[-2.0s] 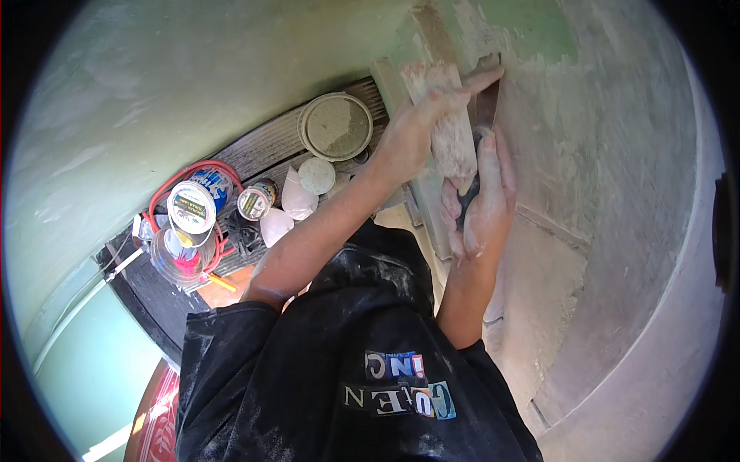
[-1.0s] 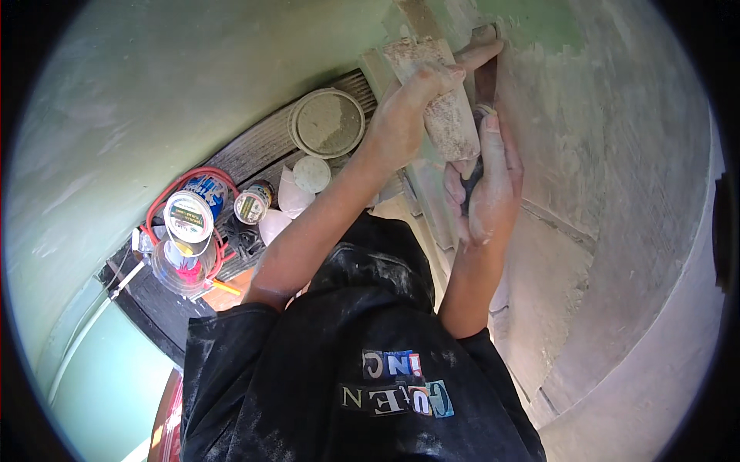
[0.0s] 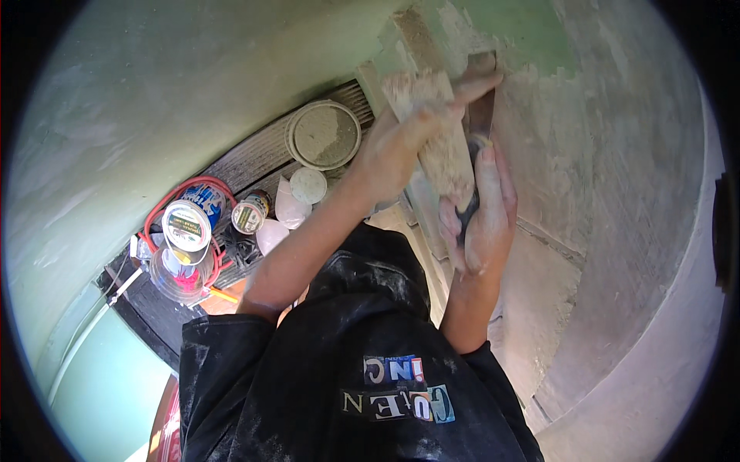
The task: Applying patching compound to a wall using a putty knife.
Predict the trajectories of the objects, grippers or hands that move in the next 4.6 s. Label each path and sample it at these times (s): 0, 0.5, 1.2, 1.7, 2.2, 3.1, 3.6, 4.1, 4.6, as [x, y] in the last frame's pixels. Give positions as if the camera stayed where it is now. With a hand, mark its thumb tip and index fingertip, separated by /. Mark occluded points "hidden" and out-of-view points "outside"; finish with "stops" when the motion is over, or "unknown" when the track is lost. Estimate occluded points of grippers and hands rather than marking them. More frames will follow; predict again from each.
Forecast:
metal putty knife with dark handle: [479, 136] [479, 120] [493, 150] [491, 148] [491, 145] [488, 160] [481, 214] [456, 297] [424, 298]
rolled dusty sandpaper: [437, 137] [433, 118] [448, 148] [447, 145] [446, 135] [450, 154] [446, 197] [431, 252] [398, 280]
left hand: [446, 112]/[486, 89] [447, 93]/[495, 70] [461, 127]/[498, 97] [458, 111]/[498, 86] [457, 110]/[495, 101] [454, 119]/[497, 96] [462, 193]/[487, 166] [452, 262]/[449, 249] [397, 280]/[425, 238]
right hand: [490, 150]/[467, 131] [488, 137]/[461, 121] [502, 166]/[477, 150] [503, 162]/[479, 148] [500, 163]/[476, 140] [502, 161]/[477, 149] [477, 221]/[476, 200] [449, 314]/[449, 288] [422, 312]/[433, 298]

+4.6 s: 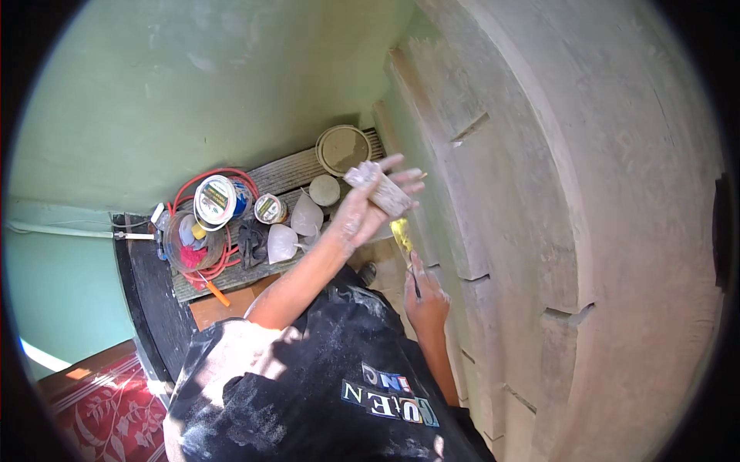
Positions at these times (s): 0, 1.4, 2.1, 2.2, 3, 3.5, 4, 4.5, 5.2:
metal putty knife with dark handle: [408, 252] [435, 163] [438, 102] [436, 101] [428, 91] [433, 88] [432, 90] [432, 86] [432, 77]
rolled dusty sandpaper: [379, 189] [372, 131] [420, 112] [418, 109] [404, 98] [410, 94] [409, 94] [409, 86] [405, 81]
left hand: [376, 168]/[401, 162] [388, 138]/[402, 100] [429, 118]/[442, 73] [430, 111]/[443, 72] [412, 104]/[435, 67] [418, 100]/[436, 64] [418, 97]/[435, 62] [422, 90]/[438, 62] [421, 83]/[435, 60]
right hand: [408, 274]/[417, 249] [407, 175]/[420, 174] [421, 117]/[448, 103] [424, 113]/[447, 101] [416, 103]/[438, 95] [420, 100]/[439, 92] [425, 98]/[442, 90] [425, 102]/[441, 96] [426, 93]/[441, 86]

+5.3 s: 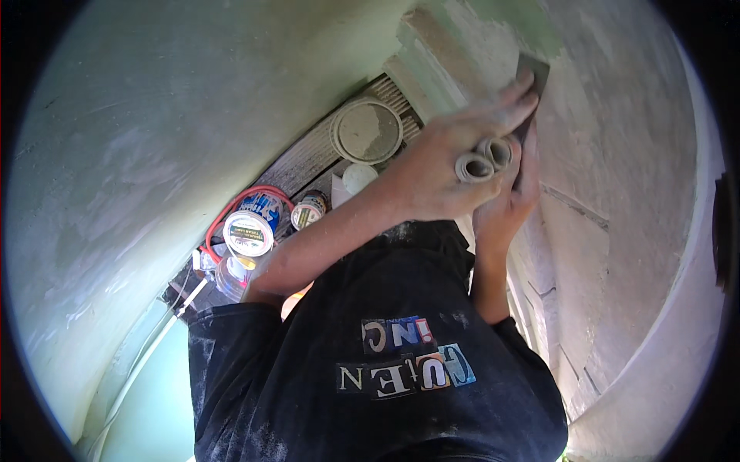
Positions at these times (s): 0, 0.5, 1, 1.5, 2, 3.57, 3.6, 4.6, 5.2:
metal putty knife with dark handle: [520, 133] [469, 146] [456, 218] [454, 256] [449, 233] [520, 115] [522, 125] [514, 84] [524, 101]
rolled dusty sandpaper: [482, 161] [392, 158] [439, 273] [466, 282] [531, 240] [535, 251] stops
left hand: [521, 179]/[531, 101] [420, 154]/[425, 141] [448, 253]/[481, 224] [464, 280]/[478, 250] [454, 249]/[464, 223] [525, 148]/[508, 103] [526, 158]/[511, 113] [522, 128]/[501, 83] [533, 138]/[509, 88]
right hand: [511, 141]/[524, 110] [472, 173]/[492, 140] [456, 262]/[452, 240] [458, 296]/[467, 264] [524, 250]/[542, 241] [524, 263]/[545, 254] stops

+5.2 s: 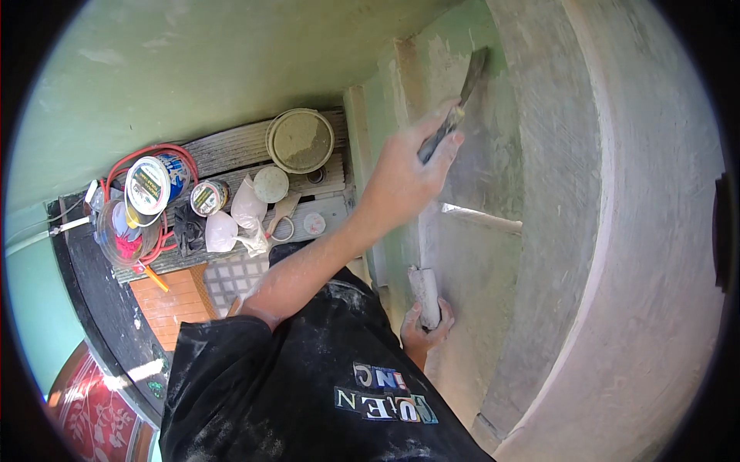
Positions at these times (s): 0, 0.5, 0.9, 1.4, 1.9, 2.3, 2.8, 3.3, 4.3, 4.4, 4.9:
metal putty knife with dark handle: [458, 111] [451, 80] [455, 94] [460, 131] [448, 70] [451, 113] [454, 121] [453, 103] [449, 85] [454, 91] [451, 91]
left hand: [457, 136]/[449, 103] [457, 113]/[444, 83] [460, 127]/[449, 93] [459, 152]/[449, 116] [455, 109]/[444, 81] [451, 141]/[454, 89] [459, 125]/[452, 78] [467, 108]/[456, 73] [467, 84]/[451, 55] [470, 91]/[454, 64] [466, 89]/[454, 61]

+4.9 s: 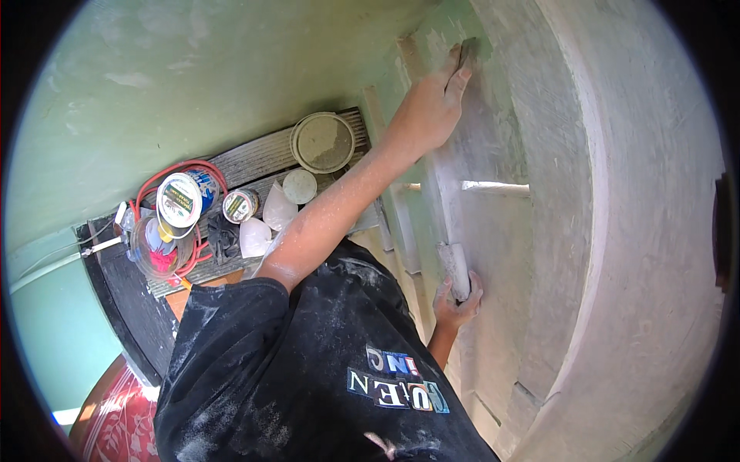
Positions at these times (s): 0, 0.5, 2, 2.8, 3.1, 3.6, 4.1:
metal putty knife with dark handle: [452, 79] [453, 85] [446, 64] [443, 67] [437, 53] [442, 69] [452, 96]
left hand: [464, 74]/[451, 51] [465, 80]/[449, 61] [457, 64]/[443, 44] [457, 64]/[439, 39] [452, 55]/[436, 35] [455, 68]/[438, 46] [460, 84]/[447, 59]

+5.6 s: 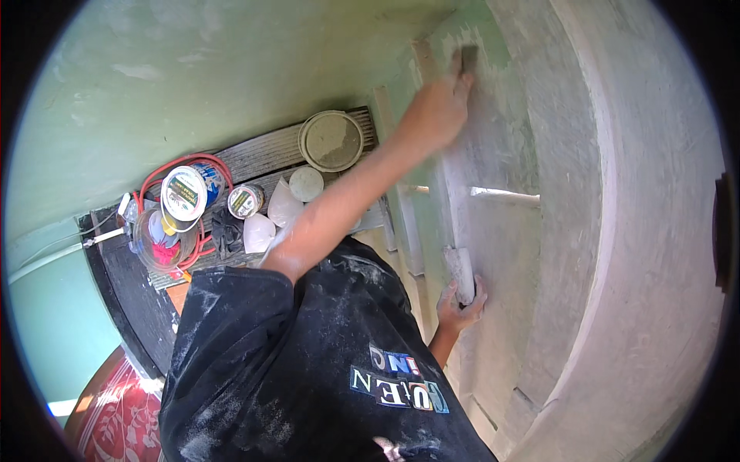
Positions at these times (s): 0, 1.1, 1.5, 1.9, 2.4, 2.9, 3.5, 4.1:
metal putty knife with dark handle: [459, 83] [445, 66] [450, 84] [456, 81] [443, 68] [444, 69] [449, 85] [449, 74]
left hand: [464, 77]/[449, 52] [455, 63]/[442, 41] [457, 77]/[445, 54] [461, 73]/[447, 52] [455, 60]/[441, 42] [456, 63]/[444, 41] [457, 74]/[447, 52] [462, 69]/[449, 43]

